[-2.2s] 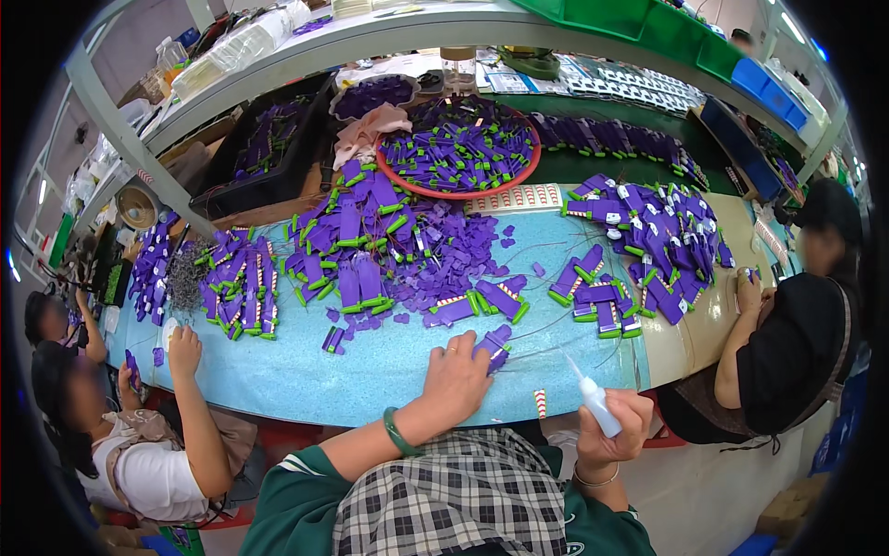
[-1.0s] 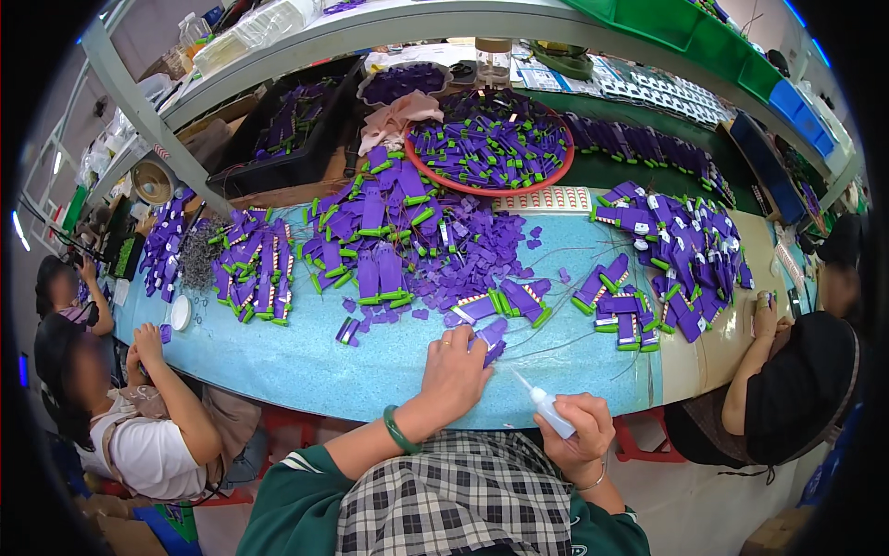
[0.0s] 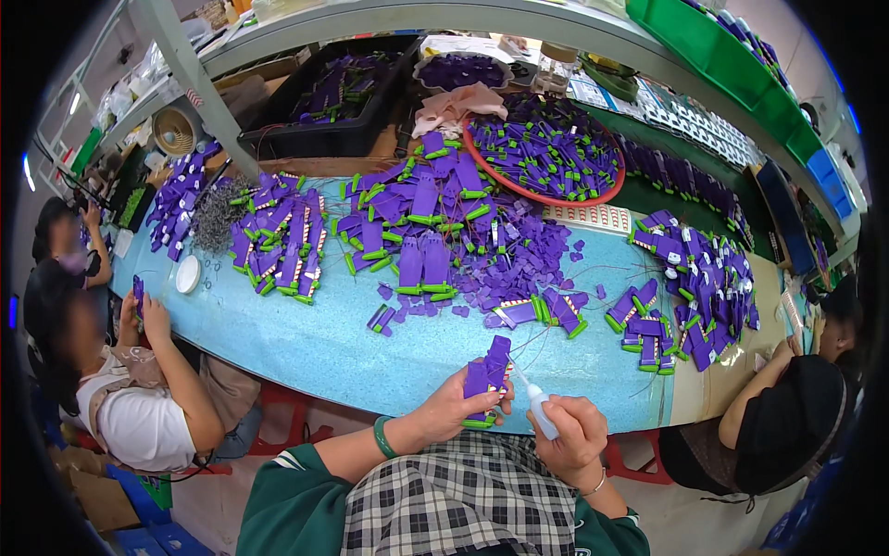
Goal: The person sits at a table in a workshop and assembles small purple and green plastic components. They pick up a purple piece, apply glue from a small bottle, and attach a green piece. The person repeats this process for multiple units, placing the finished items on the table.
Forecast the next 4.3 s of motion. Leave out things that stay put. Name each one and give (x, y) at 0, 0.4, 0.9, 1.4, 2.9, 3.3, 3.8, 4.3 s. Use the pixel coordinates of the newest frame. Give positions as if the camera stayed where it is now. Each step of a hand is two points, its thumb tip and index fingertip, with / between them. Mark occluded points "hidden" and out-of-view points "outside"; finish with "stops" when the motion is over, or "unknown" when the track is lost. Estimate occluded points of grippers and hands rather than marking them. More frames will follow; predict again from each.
small white glue bottle: (542, 411) (534, 410) (532, 413) (531, 415) (516, 424) (510, 426) stops
first bunch of purple and green pieces: (486, 382) (482, 382) (485, 380) (484, 382) (476, 373) (475, 375) (479, 359) (474, 355)
left hand: (501, 394)/(506, 372) (494, 394)/(500, 376) (496, 398)/(496, 371) (493, 398)/(498, 370) (487, 387)/(490, 357) (485, 389)/(494, 365) (489, 378)/(484, 350) (483, 374)/(478, 346)
right hand: (532, 414)/(544, 405) (522, 410)/(533, 399) (522, 415)/(532, 405) (523, 416)/(530, 408) (513, 427)/(516, 418) (503, 427)/(506, 420) stops

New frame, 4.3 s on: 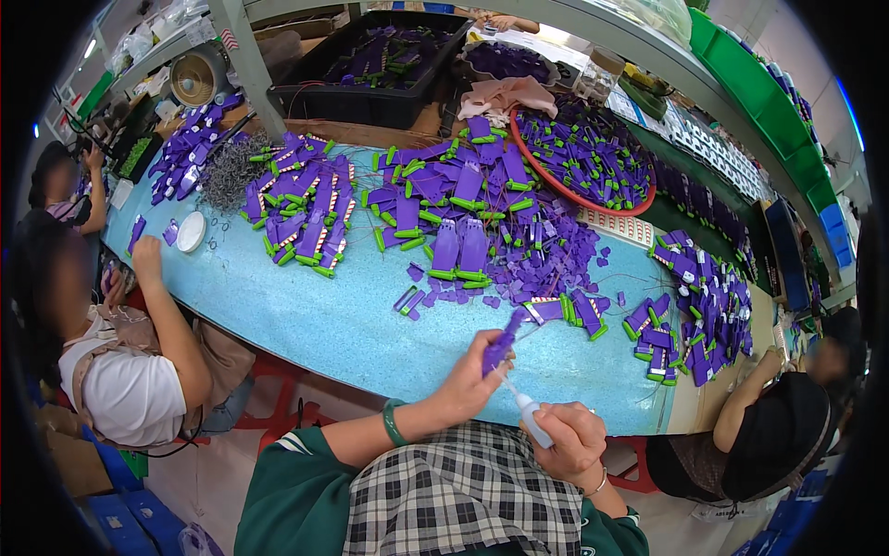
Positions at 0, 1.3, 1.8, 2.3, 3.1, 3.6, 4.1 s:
small white glue bottle: (535, 421) (576, 422) (582, 429) (587, 430) (605, 430) stops
second bunch of purple and green pieces: (546, 309) (539, 323) (537, 325) (528, 313) (583, 360) (587, 360) (585, 353)
left hand: (508, 367)/(504, 338) (506, 314)/(520, 304) (502, 313)/(519, 303) (526, 315)/(541, 286) (572, 387)/(579, 378) (577, 384)/(580, 370) (567, 376)/(575, 352)
right hand: (525, 422)/(536, 415) (559, 423)/(586, 418) (565, 429)/(593, 425) (568, 429)/(597, 426) (588, 429)/(616, 428) stops

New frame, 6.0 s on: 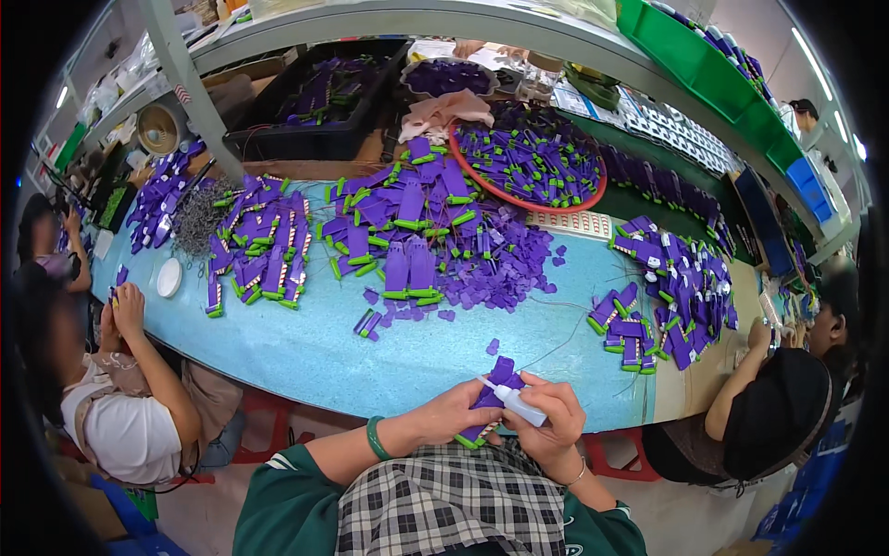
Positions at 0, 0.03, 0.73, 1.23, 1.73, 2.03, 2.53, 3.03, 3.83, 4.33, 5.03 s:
small white glue bottle: (520, 404) (519, 405) (534, 415) (533, 420) (527, 421) (531, 421) (531, 421) (525, 423) (515, 425) stops
second bunch of purple and green pieces: (489, 400) (489, 401) (484, 387) (489, 379) (487, 379) (473, 375) (474, 374) (479, 373) (472, 371) (475, 366) (432, 329)
left hand: (503, 410)/(512, 389) (503, 409)/(512, 390) (495, 395)/(504, 378) (498, 394)/(500, 374) (495, 396)/(497, 368) (482, 382)/(489, 359) (485, 383)/(487, 360) (486, 388)/(485, 364) (483, 384)/(488, 365) (484, 379)/(481, 353) (442, 345)/(439, 320)
right hand: (500, 410)/(520, 393) (500, 410)/(520, 393) (524, 415)/(538, 408) (522, 422)/(536, 415) (516, 423)/(528, 417) (518, 422)/(532, 416) (518, 423)/(531, 416) (515, 424)/(526, 416) (507, 428)/(517, 419) stops

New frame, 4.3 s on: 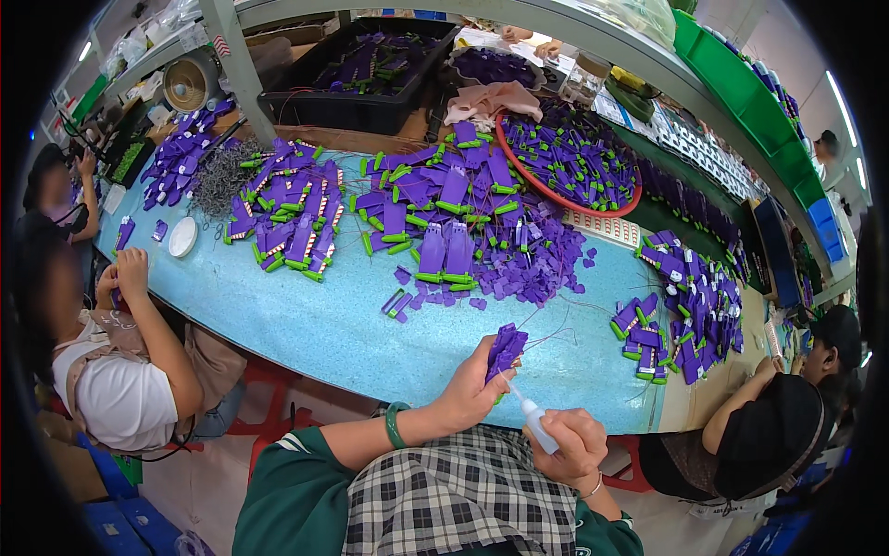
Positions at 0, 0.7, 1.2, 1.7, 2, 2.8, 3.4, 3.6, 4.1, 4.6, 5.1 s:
small white glue bottle: (539, 425) (538, 423) (556, 418) (672, 368) (653, 352) (650, 335) (574, 345) (610, 364) (618, 377) (615, 386) (610, 385)
second bunch of purple and green pieces: (504, 357) (466, 316) (254, 167) hidden hidden hidden hidden hidden hidden hidden hidden
third bunch of purple and green pieces: (633, 317) (633, 317) (633, 317) (642, 314) (628, 323) (543, 343) (468, 353) (462, 352) (466, 357) (439, 329) (431, 333)
fourth bunch of purple and green pieces: (646, 352) (646, 352) (646, 352) (646, 352) (643, 357) (574, 373) (513, 374) stops
left hand: (512, 372)/(511, 345) (476, 333)/(473, 307) (254, 174)/(236, 151) (625, 340)/(644, 315) (618, 364)/(641, 339) (552, 398)/(585, 369) (453, 375)/(466, 354) (451, 385)/(471, 369) (445, 381)/(467, 363) (439, 344)/(433, 328) (441, 349)/(434, 325)
right hand: (527, 428)/(541, 420) (525, 423)/(540, 417) (539, 416)/(564, 408) (667, 367)/(673, 359) (649, 353)/(654, 346) (645, 334)/(649, 328) (567, 348)/(571, 339) (606, 365)/(610, 354) (616, 379)/(618, 365) (615, 394)/(614, 376) (608, 393)/(607, 376)

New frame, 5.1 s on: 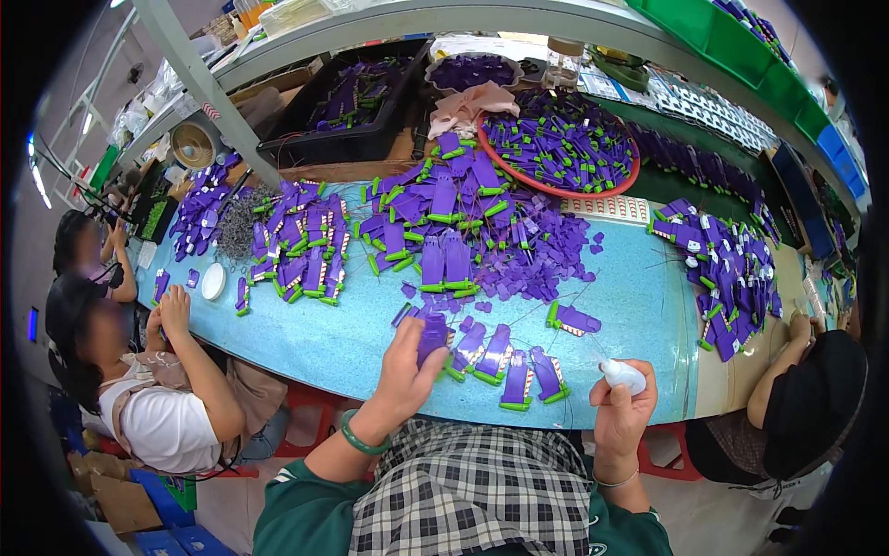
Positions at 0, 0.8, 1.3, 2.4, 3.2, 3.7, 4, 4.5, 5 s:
small white glue bottle: (622, 375) (558, 398) (541, 399) (535, 403) (529, 406) (527, 409) (525, 410) stops
third bunch of purple and green pieces: (433, 341) (459, 348) (468, 376) (477, 367) (458, 373) (471, 363) (470, 363) (443, 359) (445, 351)
left hand: (448, 355)/(439, 332) (458, 364)/(452, 335) (494, 394)/(503, 375) (498, 389)/(498, 371) (491, 390)/(502, 360) (495, 382)/(493, 355) (496, 382)/(496, 354) (483, 377)/(487, 344) (486, 368)/(483, 345)
right hand: (619, 384)/(620, 365) (546, 405)/(557, 382) (532, 405)/(544, 388) (530, 406)/(536, 392) (527, 412)/(531, 396) (526, 414)/(528, 403) (525, 415)/(527, 404) stops

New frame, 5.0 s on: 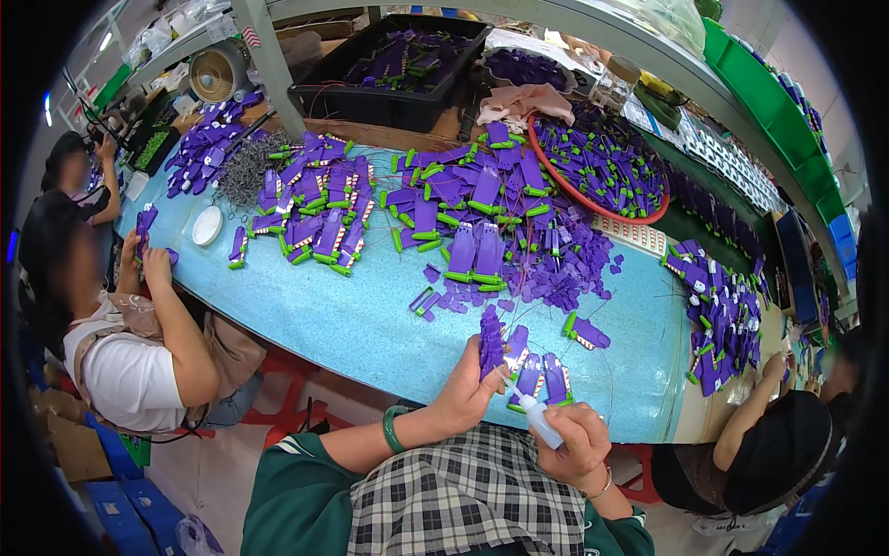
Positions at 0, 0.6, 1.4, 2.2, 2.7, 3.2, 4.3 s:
small white glue bottle: (542, 421) (537, 417) (572, 420) (621, 439) (626, 436) (607, 429) (661, 440)
fourth bunch of purple and green pieces: (535, 374) (535, 374) (535, 374) (536, 378) (509, 377) (539, 374) (543, 392)
left hand: (505, 368)/(503, 344) (498, 367)/(495, 337) (444, 241)/(434, 221) (513, 362)/(512, 346) (500, 393)/(501, 379) (524, 390)/(535, 370) (538, 419)/(542, 403)
right hand: (534, 423)/(546, 413) (534, 418)/(542, 409) (558, 420)/(583, 412) (605, 434)/(634, 434) (609, 433)/(637, 430) (590, 427)/(619, 423) (651, 437)/(674, 433)

